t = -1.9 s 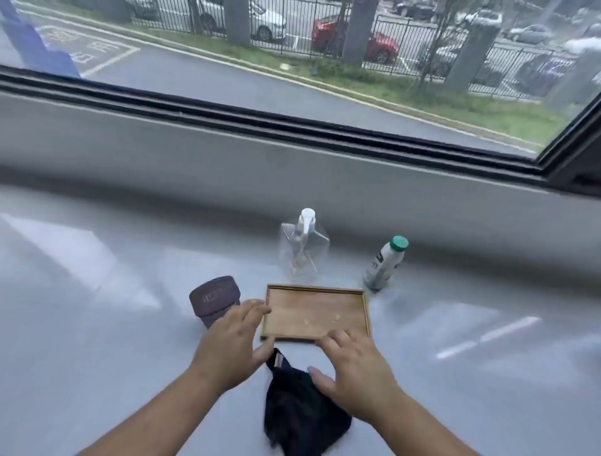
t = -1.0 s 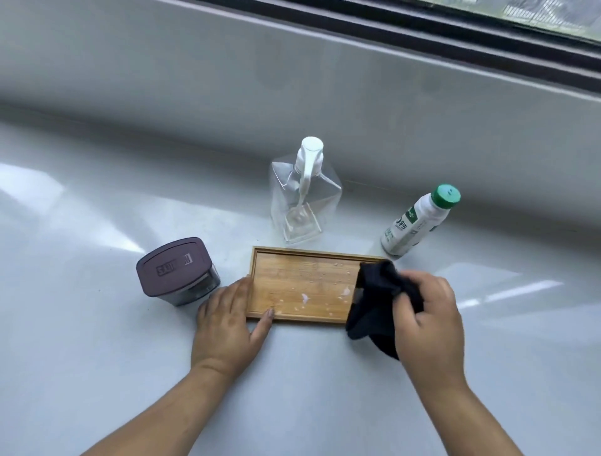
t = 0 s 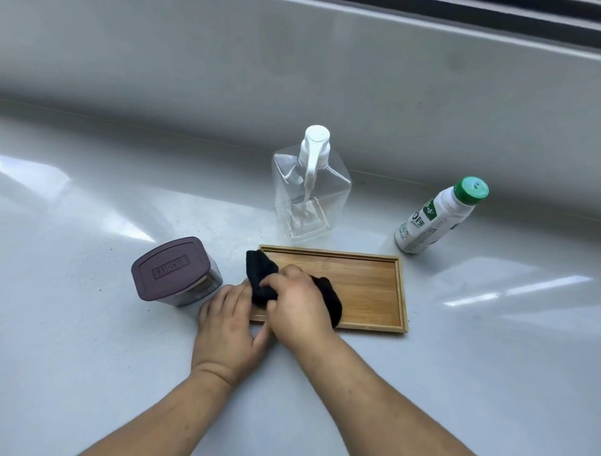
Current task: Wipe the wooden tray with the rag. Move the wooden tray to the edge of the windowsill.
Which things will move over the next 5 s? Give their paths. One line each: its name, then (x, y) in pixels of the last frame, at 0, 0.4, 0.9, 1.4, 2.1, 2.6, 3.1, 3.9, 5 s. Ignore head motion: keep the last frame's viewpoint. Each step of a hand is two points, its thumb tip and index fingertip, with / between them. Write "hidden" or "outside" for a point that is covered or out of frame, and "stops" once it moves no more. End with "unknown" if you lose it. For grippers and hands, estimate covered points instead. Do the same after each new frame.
wooden tray: (334, 288) (334, 288) (334, 288) (334, 288) (353, 314) (451, 334) (555, 344) (580, 271) (545, 235)
dark navy rag: (282, 280) (369, 298) (281, 298) (301, 380) stops
left hand: (268, 316)/(248, 290) (275, 315)/(252, 287) (272, 319)/(249, 290) (275, 316)/(253, 290) (277, 311)/(273, 277) (373, 329)/(346, 268) (521, 343)/(528, 310) (575, 263)/(578, 251) (561, 262)/(527, 240)
right hand: (280, 302)/(269, 283) (399, 325)/(381, 312) (307, 319)/(289, 304) outside/(274, 411) (483, 304)/(449, 307) outside/(596, 362) outside outside outside

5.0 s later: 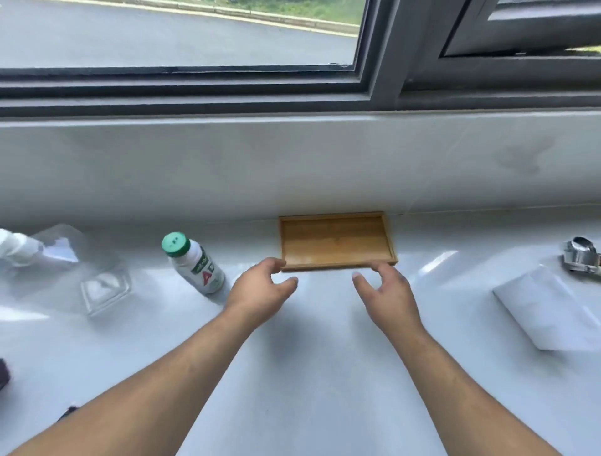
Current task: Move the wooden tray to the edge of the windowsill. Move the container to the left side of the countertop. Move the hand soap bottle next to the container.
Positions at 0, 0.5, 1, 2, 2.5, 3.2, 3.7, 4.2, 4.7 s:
container with purple lid: (3, 373) (3, 373) (3, 373) outside hidden hidden hidden hidden hidden
left hand: (294, 277)/(284, 260) outside outside outside unknown
right hand: (358, 273)/(368, 262) (129, 399)/(158, 351) outside outside unknown

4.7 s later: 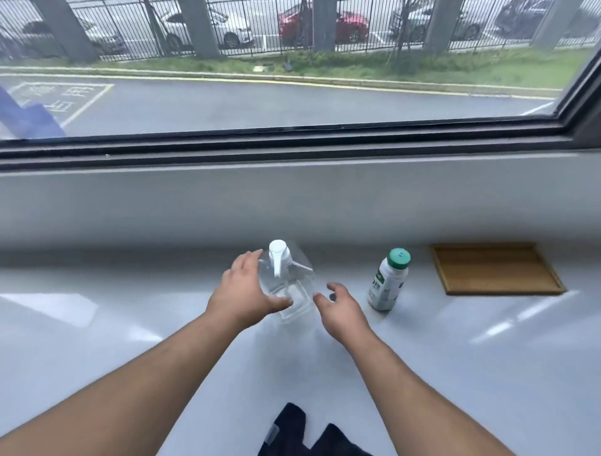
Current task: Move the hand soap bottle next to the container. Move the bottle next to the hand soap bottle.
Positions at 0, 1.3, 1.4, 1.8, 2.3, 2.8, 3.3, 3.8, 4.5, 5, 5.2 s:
clear pump soap bottle: (286, 279) outside hidden hidden hidden hidden hidden hidden hidden hidden hidden
white bottle with green cap: (389, 280) (389, 280) (389, 280) (389, 280) (389, 280) (389, 280) (389, 280) (389, 280) (361, 274) outside outside
right hand: (316, 293)/(328, 284) outside outside unknown

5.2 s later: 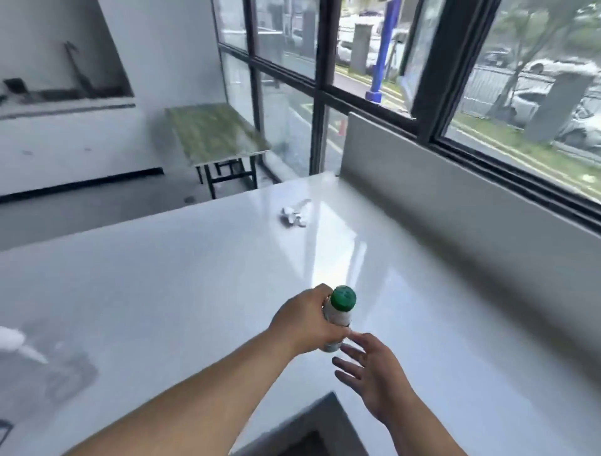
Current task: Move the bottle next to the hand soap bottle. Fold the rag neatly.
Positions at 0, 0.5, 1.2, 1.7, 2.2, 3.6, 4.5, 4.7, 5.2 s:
white bottle with green cap: (337, 317) (103, 324) (103, 357) hidden hidden hidden hidden hidden hidden
left hand: (350, 330)/(338, 304) (106, 333)/(98, 316) (100, 323)/(99, 294) (341, 403)/(341, 353) outside outside outside outside outside
right hand: (356, 338)/(346, 337) (109, 342)/(118, 343) (129, 351)/(140, 345) (429, 450)/(452, 420) outside outside outside outside outside

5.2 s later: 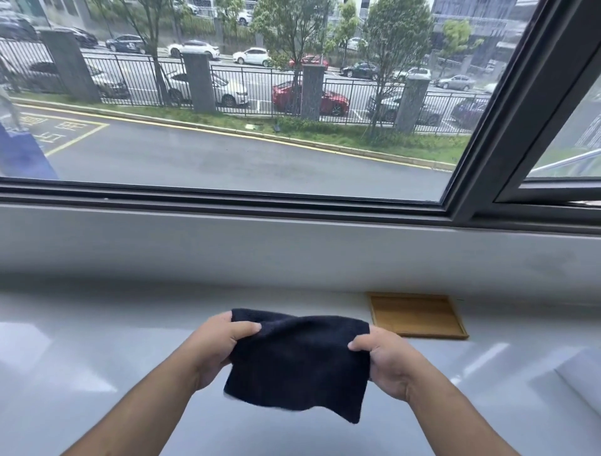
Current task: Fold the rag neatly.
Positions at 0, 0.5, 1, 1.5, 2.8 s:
dark navy rag: (299, 363) (286, 372) (288, 393) (291, 387) (274, 412)
left hand: (258, 331)/(266, 326) (235, 341)/(231, 351) (277, 354)/(273, 351) (255, 377)/(262, 342) (270, 422)/(265, 391)
right hand: (352, 353)/(335, 337) (340, 351)/(347, 360) (295, 360)/(295, 364) (294, 369)/(284, 358) (282, 423)/(284, 406)

